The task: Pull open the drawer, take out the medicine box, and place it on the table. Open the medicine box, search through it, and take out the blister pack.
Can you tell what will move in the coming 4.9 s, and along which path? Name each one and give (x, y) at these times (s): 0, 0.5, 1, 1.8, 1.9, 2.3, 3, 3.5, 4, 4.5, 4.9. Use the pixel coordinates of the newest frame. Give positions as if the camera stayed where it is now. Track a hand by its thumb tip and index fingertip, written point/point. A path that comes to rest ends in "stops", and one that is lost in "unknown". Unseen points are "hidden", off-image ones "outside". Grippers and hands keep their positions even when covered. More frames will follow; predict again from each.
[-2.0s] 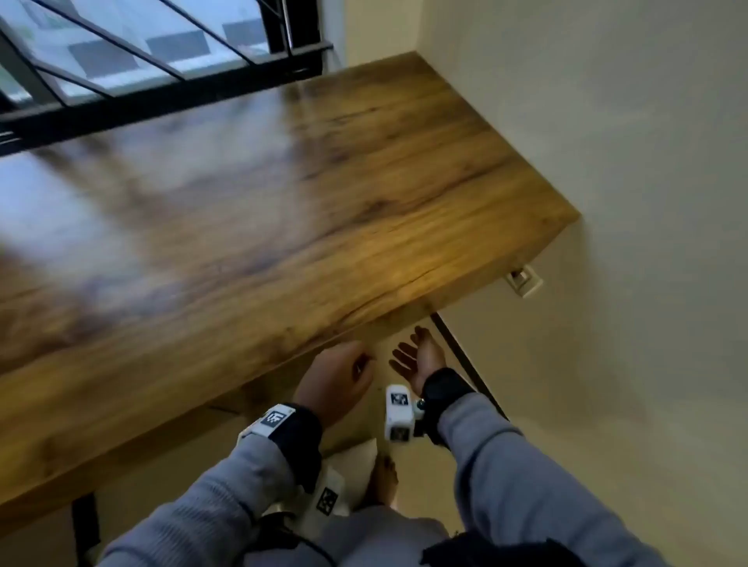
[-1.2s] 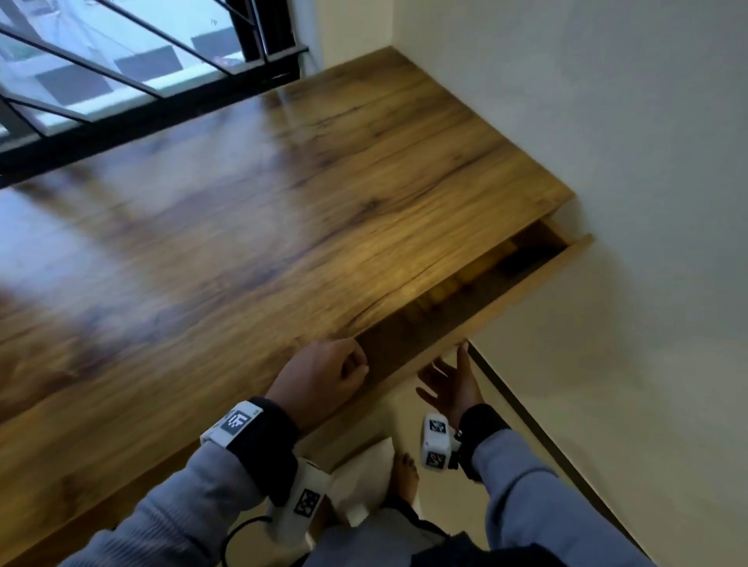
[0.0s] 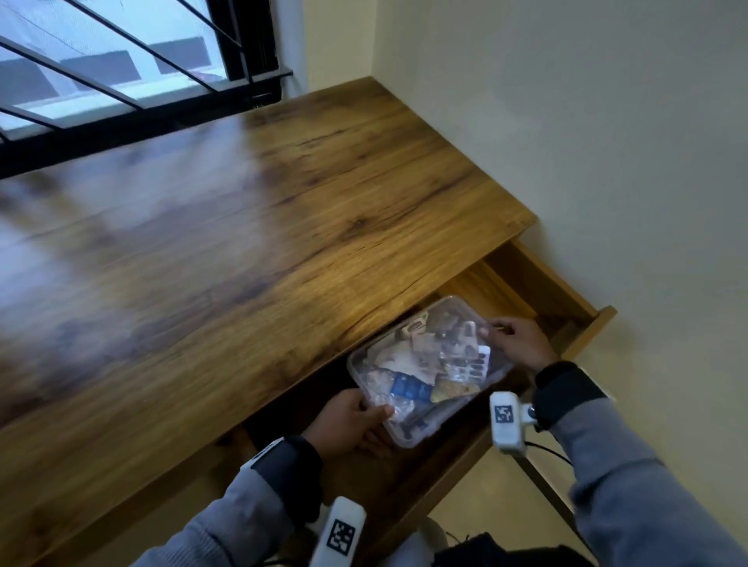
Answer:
wooden drawer: (438, 403) (438, 403) (438, 403) (438, 403) (438, 403) (438, 403) (417, 382) (405, 361) (346, 374) hidden hidden
clear plastic medicine box: (430, 369) (427, 341) (157, 257) (87, 264) (91, 264) (93, 267) (93, 267) (93, 267) (93, 267) (89, 264) (100, 265)
silver blister pack with dark oblong pockets: hidden (444, 319) (148, 237) hidden hidden hidden hidden hidden hidden hidden hidden
gold-backed blister pack of dark pills: hidden (452, 357) (163, 265) hidden hidden hidden hidden hidden hidden hidden hidden
yellow capsule blister pack: (453, 389) (434, 375) (137, 291) (68, 292) (69, 292) (26, 302) stops
small blue blister pack: (410, 387) (388, 365) (93, 287) outside outside outside stops
white sachet: (403, 360) (380, 328) (46, 257) hidden hidden hidden hidden hidden hidden hidden hidden
left hand: (392, 406)/(389, 414) (364, 381)/(362, 374) (56, 295)/(58, 314) outside outside (243, 377)/(238, 378) (431, 490)/(408, 475) (364, 412)/(355, 358) (299, 387)/(277, 345) (69, 352)/(40, 319) (71, 330)/(12, 283)
right hand: (483, 331)/(481, 323) (496, 310)/(495, 286) (249, 231)/(238, 211) (171, 231)/(171, 222) (174, 233)/(180, 220) (301, 308)/(294, 305) (473, 446)/(480, 425) (414, 368)/(415, 340) (368, 348)/(360, 334) (155, 292)/(137, 265) (157, 302)/(129, 273)

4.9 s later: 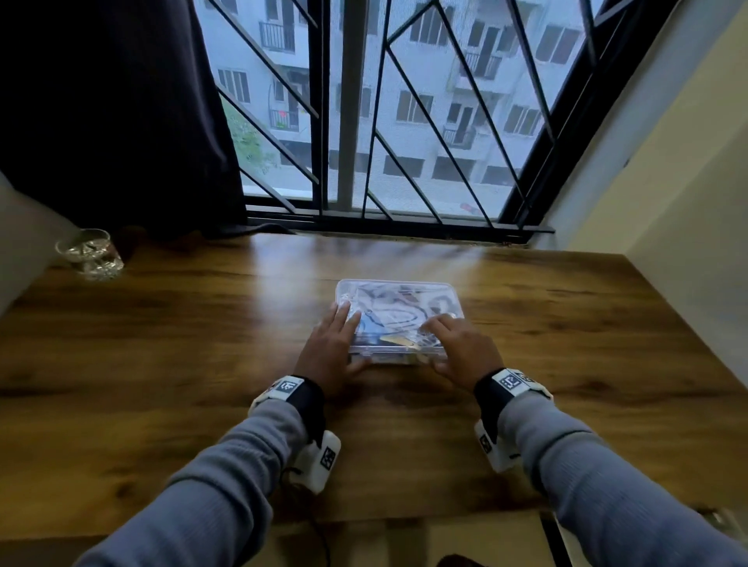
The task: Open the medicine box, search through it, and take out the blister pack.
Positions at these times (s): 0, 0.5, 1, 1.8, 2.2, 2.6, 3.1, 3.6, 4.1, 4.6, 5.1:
clear plastic medicine box: (397, 320) (399, 318) (398, 320) (403, 322) (402, 319) (405, 324) (405, 354) (401, 345) (413, 360) (414, 360) (407, 360)
silver blister pack with dark oblong pockets: hidden hidden hidden hidden hidden (432, 307) (432, 307) (432, 307) (451, 337) (463, 311) (393, 335)
left hand: (369, 357)/(356, 310) (377, 361)/(359, 314) (378, 357)/(350, 318) (362, 354)/(344, 318) (367, 346)/(350, 316) (348, 341)/(341, 316) (349, 351)/(332, 310) (351, 348)/(332, 313) (354, 363)/(347, 324) (358, 348)/(350, 328) (355, 345)/(347, 332)
right hand: (429, 368)/(423, 339) (451, 384)/(433, 343) (366, 370)/(365, 347) (354, 359)/(349, 346) (415, 350)/(411, 339) (413, 207)/(409, 205) (394, 267)/(387, 257) (418, 291)/(410, 279) (437, 367)/(436, 346) (488, 308)/(482, 306) (411, 319)/(409, 320)

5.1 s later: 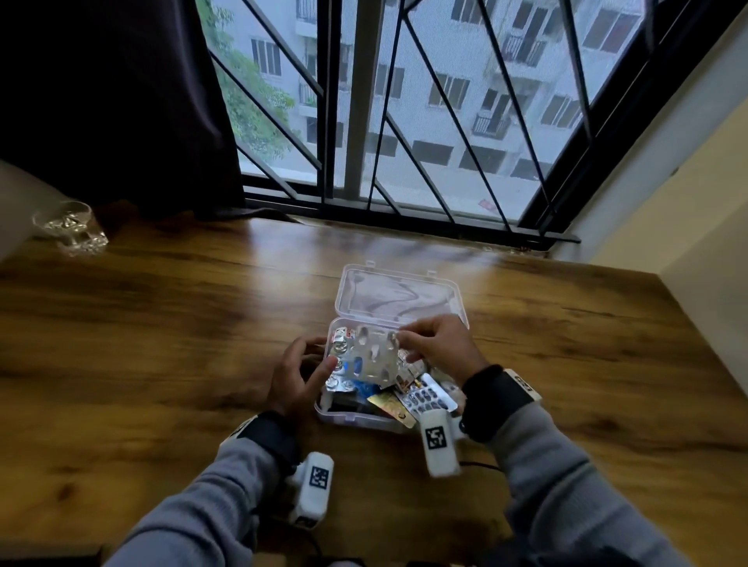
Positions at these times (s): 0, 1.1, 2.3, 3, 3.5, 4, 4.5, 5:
orange pill blister pack: (406, 372) (418, 346) (357, 364) stops
gold-backed blister pack of dark pills: (425, 399) (425, 399) (420, 397) (418, 396) (426, 382) (440, 367) (445, 363) (445, 363)
yellow capsule blister pack: (392, 408) (392, 408) (392, 408) (392, 408) (392, 408) (392, 408) (402, 400) (444, 355)
right hand: (399, 335)/(397, 335) (436, 337)/(429, 327) (415, 407)/(428, 365) (412, 408)/(424, 386) (417, 386)/(436, 382) (453, 346)/(451, 340) (421, 404)/(411, 394) (469, 353)/(458, 345)

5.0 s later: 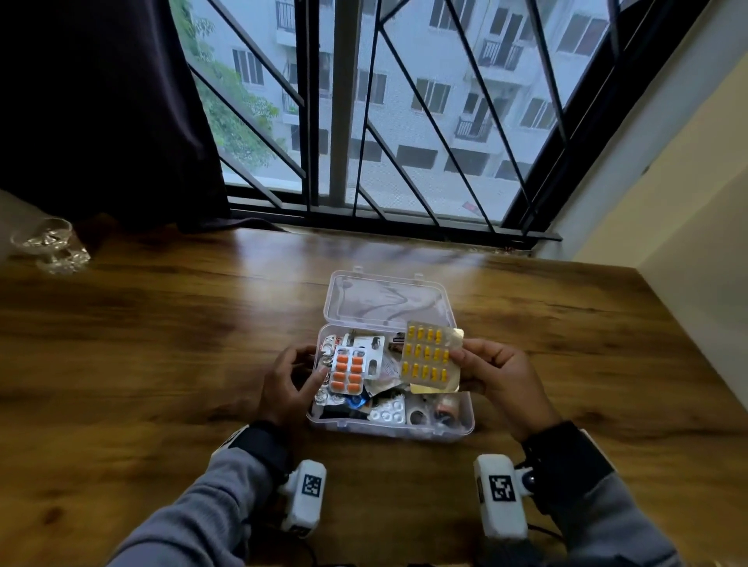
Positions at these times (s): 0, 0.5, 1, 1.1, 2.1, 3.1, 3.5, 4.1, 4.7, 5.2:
silver blister pack with dark oblong pockets: (369, 354) (369, 354) (369, 354) (370, 363) (424, 391) (421, 404) hidden hidden hidden hidden
orange pill blister pack: (347, 371) (347, 371) (347, 371) (347, 371) (347, 371) (380, 375) (404, 406) (404, 406) (404, 406) hidden
yellow capsule blister pack: (431, 357) (503, 380) (482, 386) stops
small blue blister pack: (356, 401) (356, 401) (356, 401) (356, 401) (356, 401) (356, 401) (356, 401) (348, 387) (351, 400) (351, 400)
silver blister pack with round pockets: (325, 374) (325, 374) (325, 374) (325, 374) (325, 374) (325, 374) (325, 374) (339, 376) (394, 366) (371, 405)
white sachet: (387, 374) (387, 374) (387, 374) (387, 374) (387, 374) (387, 374) (387, 374) (369, 362) (376, 368) (376, 368)
left hand: (326, 369)/(321, 349) (313, 358)/(322, 349) (312, 358)/(321, 360) (314, 360)/(321, 361) (318, 363)/(318, 361) (315, 362)/(318, 364) (311, 361)/(317, 363) stops
right hand: (457, 354)/(445, 346) (514, 372)/(516, 370) (394, 384)/(377, 349) (386, 378)/(361, 343) (456, 399)/(447, 393) (389, 364)/(382, 360) (391, 386)/(376, 373) (347, 395)/(347, 365) (432, 367)/(431, 355) (415, 363)/(416, 351)

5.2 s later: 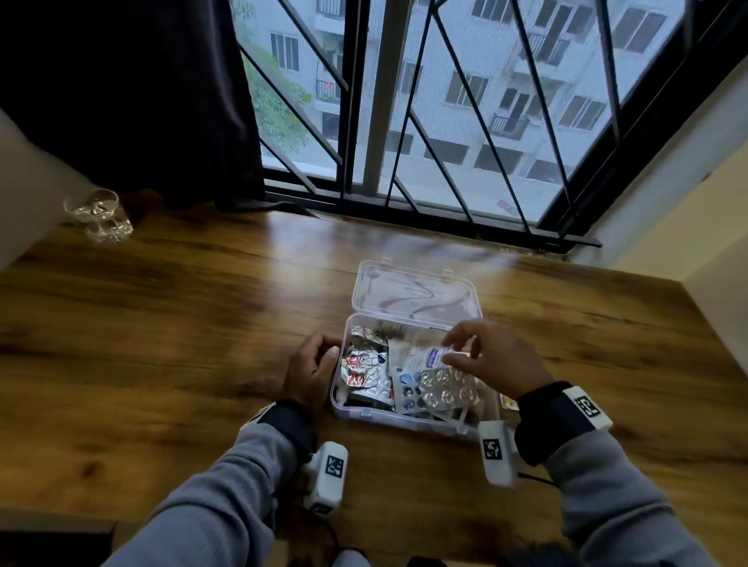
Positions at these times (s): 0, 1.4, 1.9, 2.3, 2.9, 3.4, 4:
silver blister strip with a yellow tablet: hidden (435, 350) hidden hidden hidden (444, 396) (444, 396)
crumpled foil blister pack with red print: (362, 369) (362, 369) (362, 365) (358, 369) (361, 362) (436, 333) (444, 375)
right hand: (443, 359)/(444, 347) (452, 337)/(448, 338) (364, 377)/(362, 347) (349, 391)/(355, 357) (350, 367)/(354, 355) (450, 331)/(444, 336) (407, 359)/(411, 341)

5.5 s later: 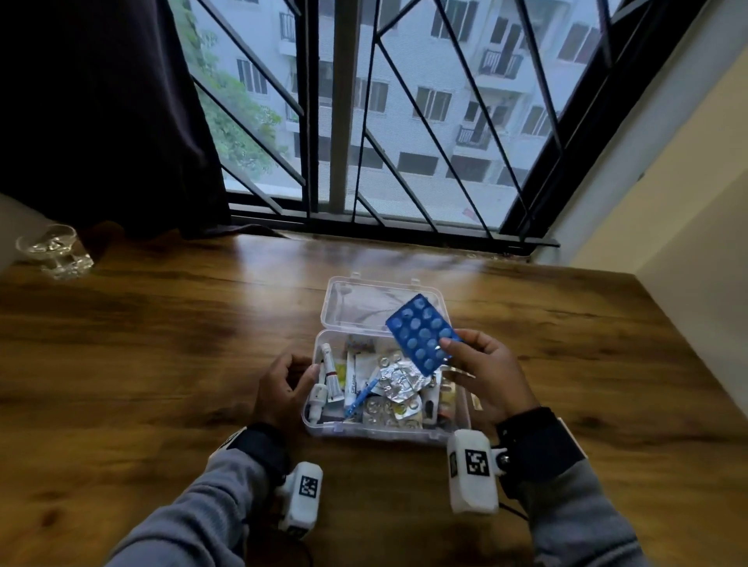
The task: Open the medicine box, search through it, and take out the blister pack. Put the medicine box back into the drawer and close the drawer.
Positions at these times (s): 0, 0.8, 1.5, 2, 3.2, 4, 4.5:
small blue blister pack: (361, 397) (361, 397) (361, 397) (339, 400) (334, 408) hidden hidden
large blue blister pack with printed foil back: (422, 333) (485, 392) (492, 386) stops
left hand: (317, 365)/(314, 366) (318, 372)/(318, 350) (316, 366)/(319, 351) (335, 384)/(320, 347) (319, 363)/(320, 315) (362, 448)/(356, 376) (356, 443)/(354, 377)
right hand: (441, 343)/(445, 335) (499, 389)/(515, 401) (374, 384)/(390, 363) (409, 402)/(407, 366) (466, 312)/(450, 309) (439, 441)/(430, 384) (435, 447)/(429, 383)

